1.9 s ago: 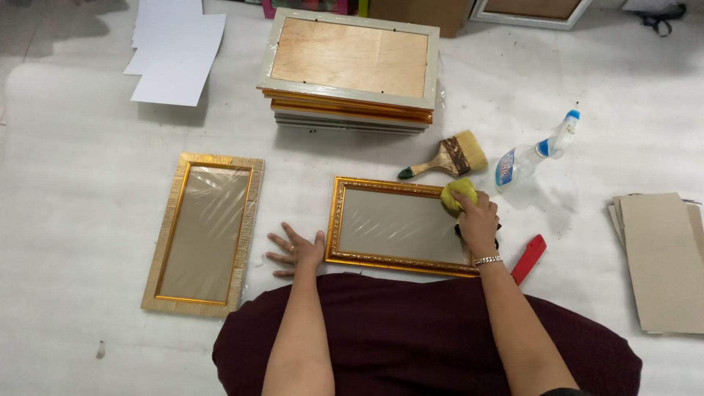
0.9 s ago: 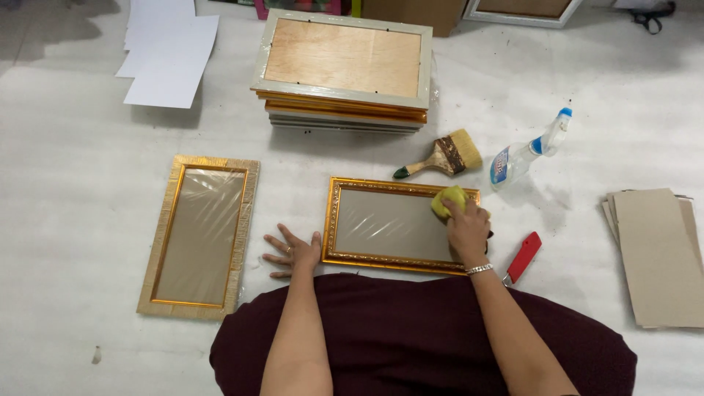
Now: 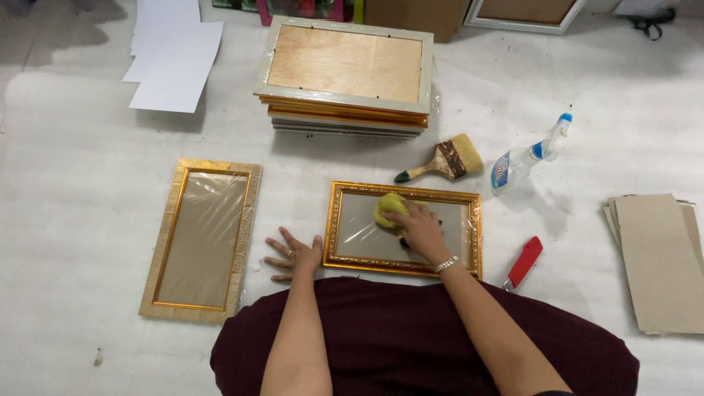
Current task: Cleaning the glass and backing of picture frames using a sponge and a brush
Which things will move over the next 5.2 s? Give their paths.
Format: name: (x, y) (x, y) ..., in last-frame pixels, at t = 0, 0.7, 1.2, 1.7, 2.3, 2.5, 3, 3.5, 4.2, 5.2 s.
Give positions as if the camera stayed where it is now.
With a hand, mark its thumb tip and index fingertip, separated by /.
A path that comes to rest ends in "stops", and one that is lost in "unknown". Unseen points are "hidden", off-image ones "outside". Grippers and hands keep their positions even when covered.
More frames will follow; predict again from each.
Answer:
yellow sponge cloth with black strap: (392, 210) (442, 222) (350, 208) (370, 231) (447, 239) (398, 244) (333, 236) (399, 251) (383, 251) (452, 254)
right hand: (404, 228)/(388, 214) (453, 239)/(437, 225) (362, 223)/(344, 208) (386, 241)/(369, 237) (459, 247)/(446, 244) (411, 254)/(398, 251) (347, 250)/(331, 243) (414, 261)/(401, 258) (392, 263)/(384, 258) (465, 262)/(455, 258)

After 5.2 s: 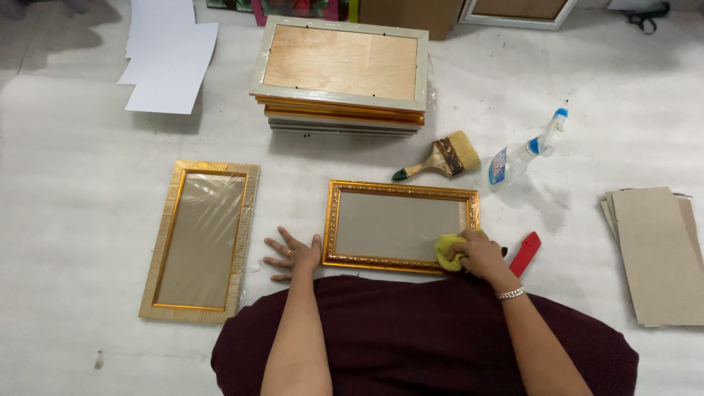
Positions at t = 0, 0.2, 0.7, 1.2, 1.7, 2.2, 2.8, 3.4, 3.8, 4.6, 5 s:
yellow sponge cloth with black strap: (450, 252) (420, 252) (334, 243) (365, 250) (462, 248) (391, 233) (331, 237) (443, 250) (442, 238) (379, 220) (453, 211)
right hand: (463, 260)/(453, 255) (431, 261)/(423, 258) (342, 259)/(333, 248) (377, 262)/(367, 257) (474, 252)/(464, 254) (398, 245)/(390, 240) (343, 251)/(329, 243) (457, 256)/(446, 258) (447, 246)/(442, 241) (388, 230)/(376, 225) (459, 228)/(447, 214)

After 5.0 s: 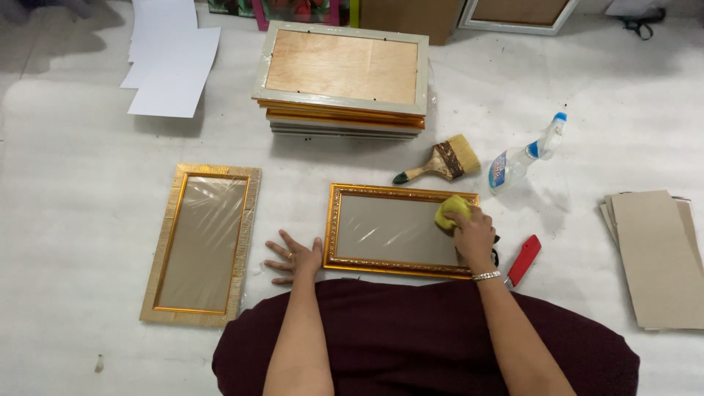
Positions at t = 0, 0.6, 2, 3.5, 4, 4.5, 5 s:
yellow sponge cloth with black strap: (453, 212) (333, 200) (468, 229) (456, 232) (457, 233) (416, 241) (338, 245)
right hand: (459, 229)/(447, 216) (337, 210)/(325, 204) (477, 247)/(465, 233) (462, 248)/(453, 233) (462, 248)/(453, 234) (424, 255)/(412, 246) (355, 258)/(339, 250)

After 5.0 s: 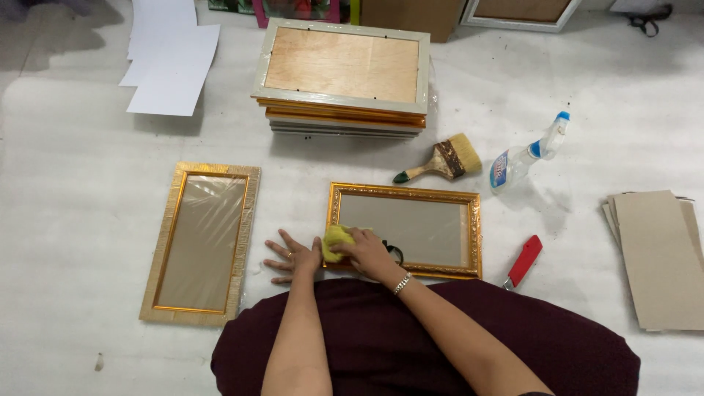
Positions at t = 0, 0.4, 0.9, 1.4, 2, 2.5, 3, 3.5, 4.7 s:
yellow sponge cloth with black strap: (337, 243) (387, 249) (444, 252) (339, 233) (425, 216) (408, 218) (338, 212) (420, 209) (345, 201)
right hand: (353, 256)/(337, 248) (401, 261)/(388, 256) (452, 262)/(445, 258) (347, 248)/(336, 237) (431, 228)/(422, 218) (414, 233)/(403, 221) (347, 222)/(330, 216) (428, 222)/(416, 212) (355, 213)/(341, 205)

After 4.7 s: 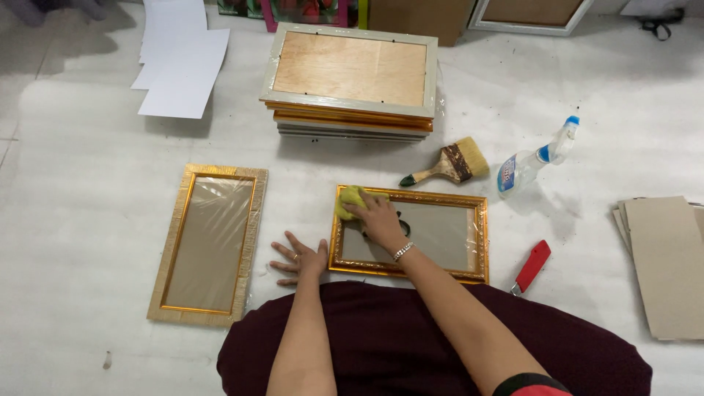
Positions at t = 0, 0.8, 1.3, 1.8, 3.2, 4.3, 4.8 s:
yellow sponge cloth with black strap: (351, 202) (426, 213) (347, 236) (461, 257) (455, 256) (403, 251) (436, 242)
right hand: (361, 215)/(346, 206) (428, 228)/(421, 211) (362, 249)/(346, 242) (476, 266)/(464, 265) (466, 265)/(457, 263) (416, 258)/(405, 258) (442, 251)/(434, 246)

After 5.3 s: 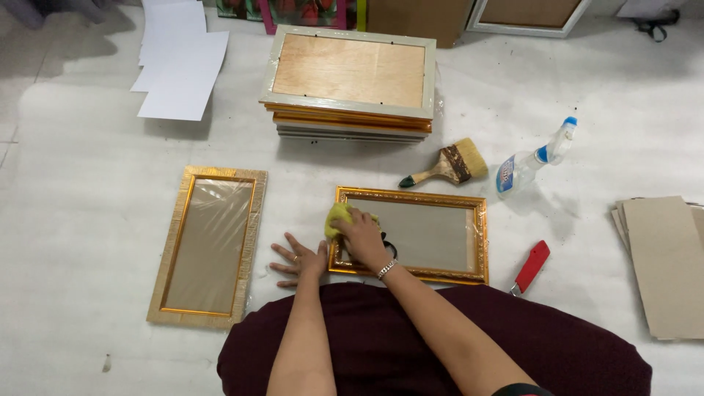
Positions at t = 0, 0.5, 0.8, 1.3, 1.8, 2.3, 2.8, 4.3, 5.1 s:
yellow sponge cloth with black strap: (339, 220) (436, 221) (454, 217) (343, 203) (379, 197) (474, 203) (366, 197) (378, 259) (391, 245)
right hand: (344, 233)/(333, 225) (446, 233)/(432, 225) (458, 233)/(450, 218) (344, 215)/(334, 205) (383, 205)/(373, 198) (475, 221)/(472, 199) (371, 215)/(361, 196) (391, 272)/(375, 264) (403, 259)/(386, 248)

